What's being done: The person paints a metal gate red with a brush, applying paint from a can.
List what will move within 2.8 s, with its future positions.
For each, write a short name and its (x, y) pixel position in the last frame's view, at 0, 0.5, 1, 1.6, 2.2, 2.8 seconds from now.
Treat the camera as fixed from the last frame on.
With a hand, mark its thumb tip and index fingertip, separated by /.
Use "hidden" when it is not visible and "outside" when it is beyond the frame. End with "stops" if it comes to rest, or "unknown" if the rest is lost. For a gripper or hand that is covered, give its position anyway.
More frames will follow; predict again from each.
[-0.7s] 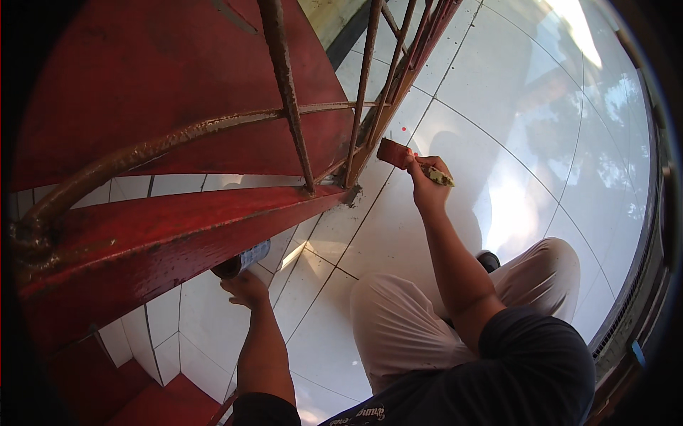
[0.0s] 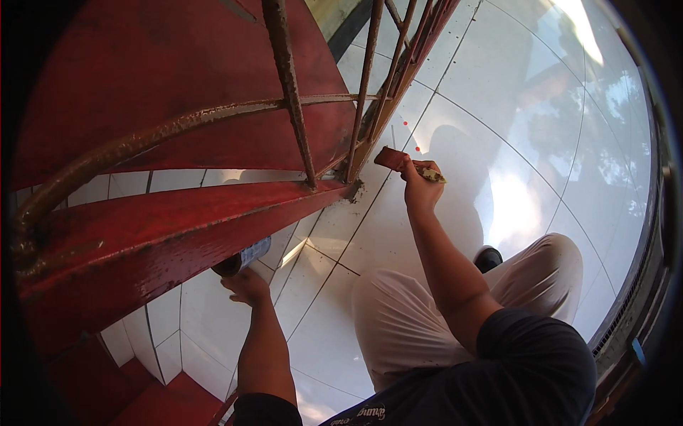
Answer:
paintbrush with red bristles and yellowish handle: (408, 165) (422, 153) (400, 177) (417, 137) (424, 126) (419, 137)
small paint can with blue label: (242, 257) (238, 256) (234, 261) (227, 264) (232, 272) hidden
right hand: (405, 157)/(407, 165) (417, 150)/(420, 154) (391, 175)/(397, 176) (423, 124)/(421, 135) (429, 115)/(426, 124) (423, 125)/(422, 132)

